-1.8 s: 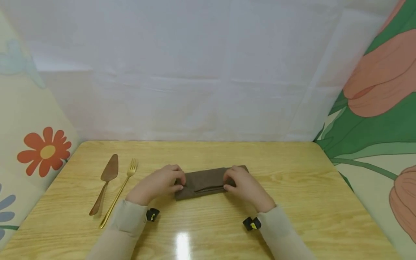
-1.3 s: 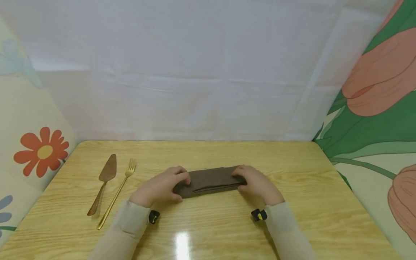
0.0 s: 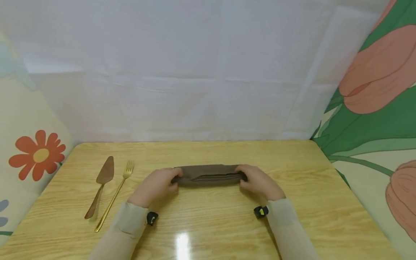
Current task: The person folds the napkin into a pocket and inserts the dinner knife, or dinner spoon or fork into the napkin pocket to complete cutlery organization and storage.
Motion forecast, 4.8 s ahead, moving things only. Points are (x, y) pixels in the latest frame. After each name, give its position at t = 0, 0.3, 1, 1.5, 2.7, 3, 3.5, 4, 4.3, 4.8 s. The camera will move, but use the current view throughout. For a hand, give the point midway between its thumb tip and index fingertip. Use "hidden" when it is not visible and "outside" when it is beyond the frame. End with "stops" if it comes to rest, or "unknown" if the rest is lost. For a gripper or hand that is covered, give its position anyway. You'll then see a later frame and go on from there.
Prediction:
brown folded cloth napkin: (209, 175) (209, 172) (210, 173) (210, 182) (209, 183) (209, 183) (207, 183) (206, 181) stops
left hand: (165, 179) (166, 173) (166, 161) (165, 170) (166, 174) (175, 179) (174, 180) (174, 183) (174, 185) (174, 191)
right hand: (223, 175) (225, 170) (228, 161) (226, 166) (228, 169) (229, 172) (225, 186) (223, 171) (223, 164) (213, 169)

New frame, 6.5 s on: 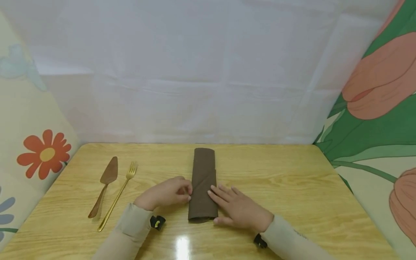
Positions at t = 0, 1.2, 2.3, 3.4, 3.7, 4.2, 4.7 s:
gold fork: (120, 193) (121, 192) (127, 190) (158, 176) (170, 170) (183, 149) (195, 145)
left hand: (178, 196) (117, 180) (121, 182) (146, 160) (157, 155) (167, 139) (180, 136)

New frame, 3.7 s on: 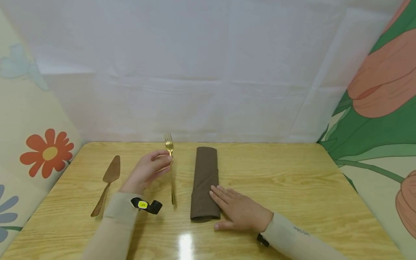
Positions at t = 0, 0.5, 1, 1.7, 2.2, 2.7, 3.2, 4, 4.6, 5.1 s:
gold fork: (172, 170) (185, 149) (197, 144) (208, 147) (210, 156) (211, 168) (213, 171) stops
left hand: (158, 154) (169, 138) (182, 135) (194, 138) (198, 147) (200, 155) (201, 163) (199, 154) (196, 160) (197, 163)

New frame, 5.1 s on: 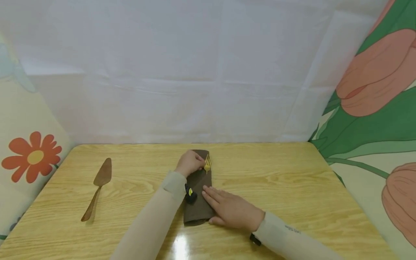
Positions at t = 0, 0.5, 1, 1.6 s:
left hand: (191, 164) (173, 156) (130, 152) (91, 167)

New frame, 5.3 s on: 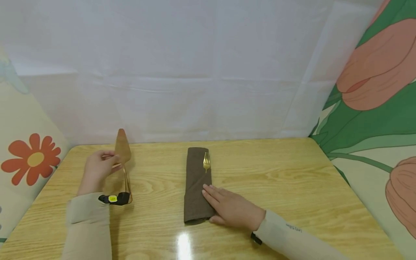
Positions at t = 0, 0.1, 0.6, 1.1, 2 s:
copper cake server knife: (124, 164) (127, 164) (143, 159) (155, 154) (183, 146)
left hand: (109, 154) (112, 153) (126, 151) (135, 146) (164, 140)

